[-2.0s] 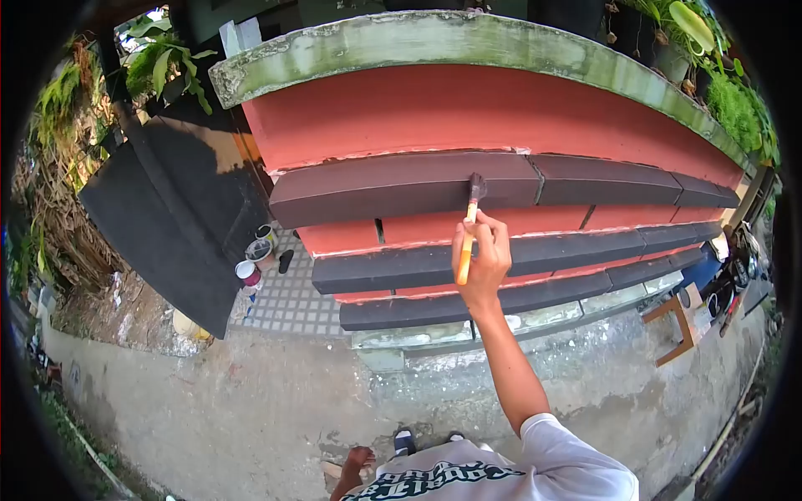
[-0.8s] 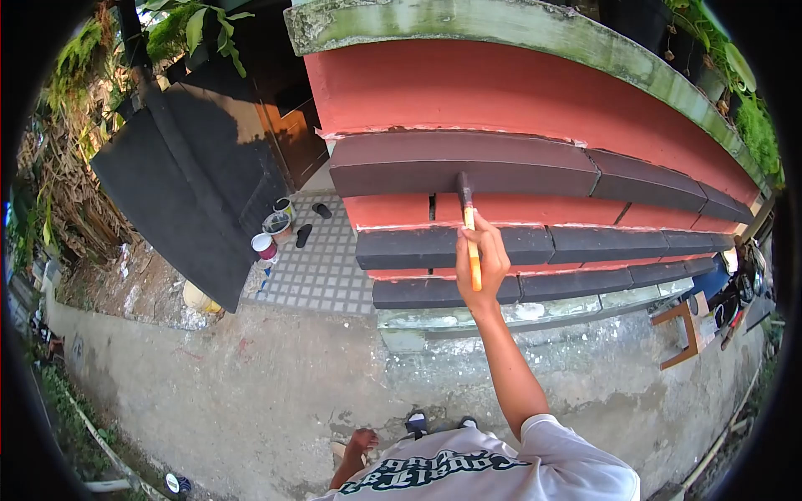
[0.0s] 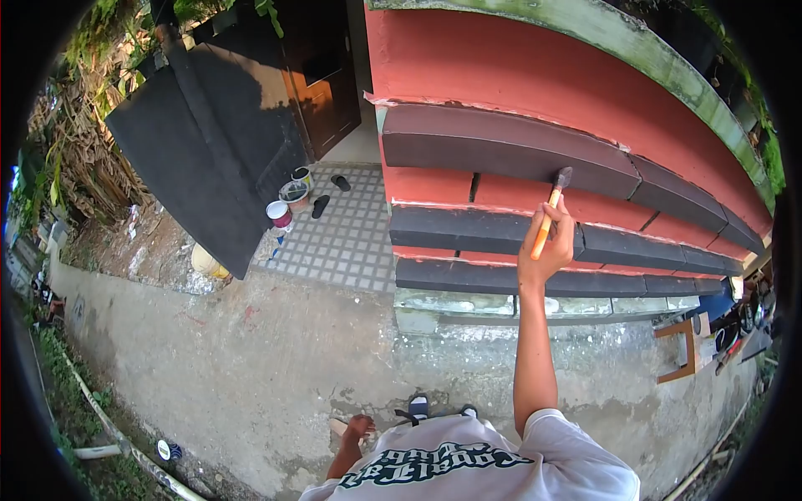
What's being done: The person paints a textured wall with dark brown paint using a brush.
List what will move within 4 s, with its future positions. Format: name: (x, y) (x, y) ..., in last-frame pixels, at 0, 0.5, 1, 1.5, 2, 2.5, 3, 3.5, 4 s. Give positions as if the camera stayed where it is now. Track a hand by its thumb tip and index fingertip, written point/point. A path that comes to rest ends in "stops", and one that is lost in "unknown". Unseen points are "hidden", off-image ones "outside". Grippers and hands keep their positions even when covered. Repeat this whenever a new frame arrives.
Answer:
paintbrush with orange-yellow handle: (551, 209) (413, 191) (608, 248) (646, 332) (690, 371) (710, 379) (729, 379) (738, 369) (740, 348)
left hand: (372, 418)/(374, 420) (379, 420)/(381, 422) (386, 409)/(385, 410) (437, 414)/(433, 412) (555, 399)/(550, 400) (565, 403)/(564, 403) (671, 352)/(670, 350) (674, 375)/(672, 375) (703, 349)/(703, 348)
right hand: (543, 209)/(547, 207) (415, 203)/(418, 195) (606, 248)/(608, 247) (647, 335)/(650, 334) (693, 371)/(692, 372) (713, 379)/(712, 380) (732, 381)/(730, 382) (740, 370)/(738, 369) (742, 347)/(740, 348)

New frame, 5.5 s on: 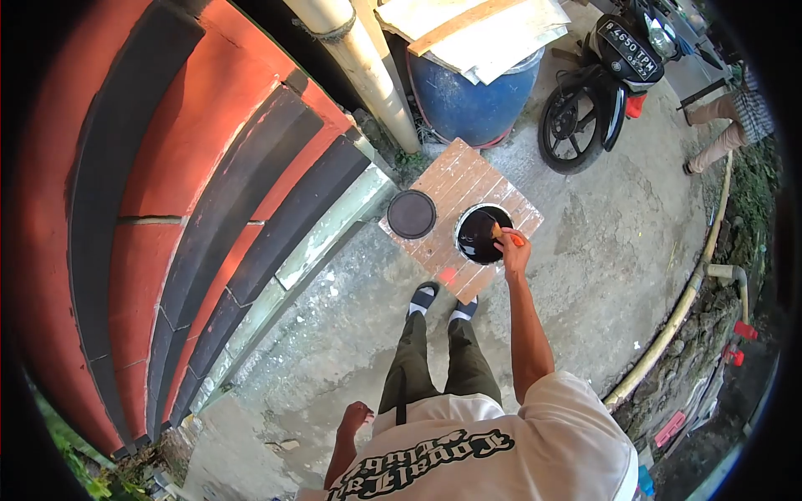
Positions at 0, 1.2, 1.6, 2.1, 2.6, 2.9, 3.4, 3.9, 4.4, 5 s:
paintbrush with orange-yellow handle: (499, 232) (531, 249) (428, 313) (284, 395) (237, 381) (190, 308) (223, 181) (236, 145) (224, 163) (192, 218)
left hand: (368, 408)/(369, 410) (373, 398)/(375, 398) (365, 413)/(367, 411) (358, 440)/(359, 438) (352, 432)/(354, 430) (355, 424)/(357, 422) (359, 409)/(361, 406) (360, 400)/(362, 398) (360, 398)/(364, 395) (348, 409)/(350, 407)
right hand: (504, 232)/(503, 230) (549, 263)/(542, 247) (449, 324)/(428, 309) (306, 412)/(289, 392) (240, 390)/(237, 370) (197, 319)/(192, 304) (227, 191)/(222, 171) (241, 156)/(235, 140) (226, 173)/(221, 159) (194, 225)/(189, 215)

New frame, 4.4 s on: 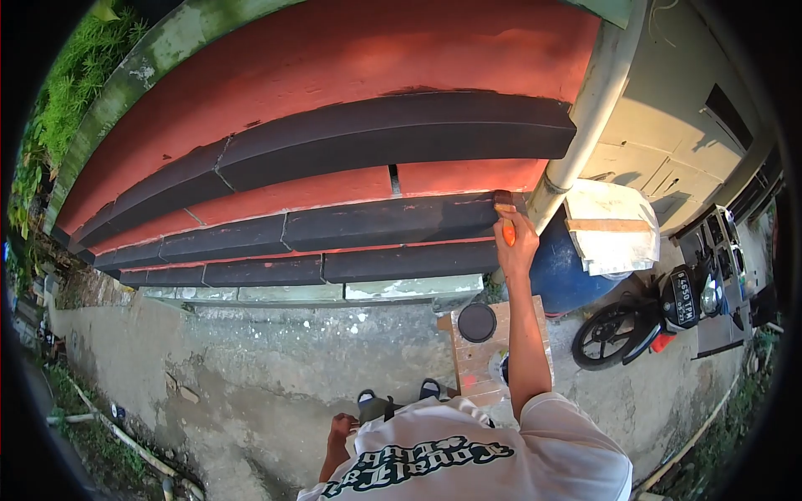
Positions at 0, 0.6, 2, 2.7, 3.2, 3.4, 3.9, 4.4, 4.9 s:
paintbrush with orange-yellow handle: (506, 217) (463, 218) (326, 229) (267, 241) (313, 234) (348, 229) (419, 218) (500, 215) (529, 213)
left hand: (351, 416)/(354, 417) (328, 418)/(331, 418) (298, 421)/(301, 421) (287, 431)/(290, 430) (295, 414)/(298, 414) (306, 415)/(309, 415) (324, 409)/(327, 409) (345, 404)/(347, 403) (353, 412)/(353, 410)
right hand: (503, 221)/(506, 212) (460, 223)/(463, 214) (323, 232)/(325, 226) (266, 245)/(266, 239) (311, 240)/(313, 231) (346, 234)/(348, 225) (418, 224)/(421, 218) (499, 219)/(502, 213) (529, 215)/(532, 210)

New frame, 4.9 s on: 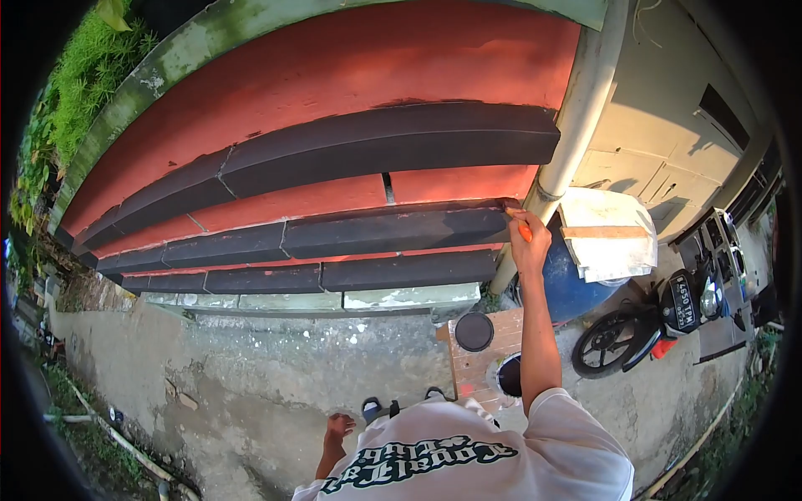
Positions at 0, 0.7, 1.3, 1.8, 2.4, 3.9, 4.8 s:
paintbrush with orange-yellow handle: (518, 218) (488, 203) (495, 195) (453, 197) (506, 189) (474, 195) (529, 187)
left hand: (349, 418)/(350, 416) (352, 420)/(353, 419) (348, 423)/(349, 422) (330, 407)/(330, 406) (328, 410)/(329, 410) (345, 416)/(346, 414) (356, 415)/(357, 413)
right hand: (517, 220)/(520, 215) (498, 189)/(496, 194) (490, 190)/(499, 200) (452, 191)/(460, 191) (500, 186)/(510, 189) (469, 190)/(479, 198) (525, 183)/(533, 190)

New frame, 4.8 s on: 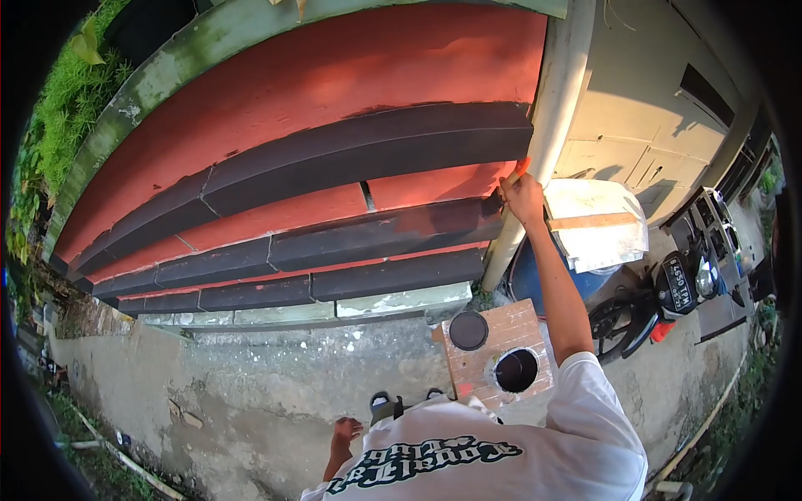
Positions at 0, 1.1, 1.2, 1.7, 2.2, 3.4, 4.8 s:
paintbrush with orange-yellow handle: (508, 183) (462, 203) (482, 205) (466, 206) (399, 215) (351, 209) (445, 190)
left hand: (356, 422)/(357, 420) (354, 416)/(356, 415) (353, 411)/(354, 410) (351, 421)/(354, 421) (340, 413)/(342, 412) (300, 415)/(303, 415) (320, 407)/(323, 407)
right hand: (503, 179)/(512, 186) (461, 198)/(469, 204) (477, 199)/(483, 209) (464, 205)/(472, 198) (393, 208)/(399, 217) (346, 203)/(353, 212) (440, 188)/(449, 183)

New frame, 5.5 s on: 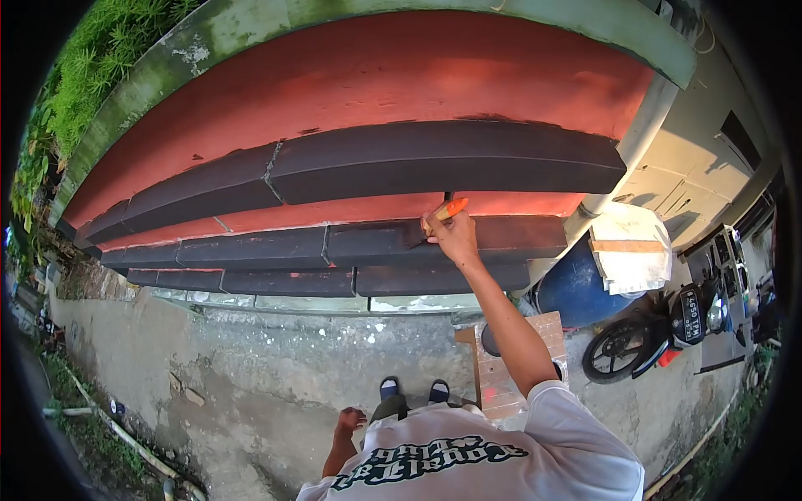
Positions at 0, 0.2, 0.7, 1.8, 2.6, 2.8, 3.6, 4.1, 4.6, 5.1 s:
paintbrush with orange-yellow handle: (436, 218) (492, 213) (427, 218) (382, 228) (569, 215) (543, 220) (554, 220) (413, 216) (414, 220) (374, 224)
left hand: (361, 412)/(363, 411) (355, 405)/(358, 405) (338, 394)/(341, 394) (342, 390)/(345, 390) (342, 388)/(345, 387) (343, 385)/(346, 385) (352, 380)/(354, 379) (353, 379)/(356, 379) (341, 389)/(343, 389) (326, 393)/(329, 393)
right hand: (429, 215)/(433, 219) (486, 210)/(490, 215) (421, 222)/(430, 217) (375, 230)/(383, 231) (563, 214)/(572, 215) (536, 221)/(544, 217) (551, 216)/(563, 217) (402, 215)/(412, 222) (410, 212)/(412, 219) (368, 224)/(376, 217)

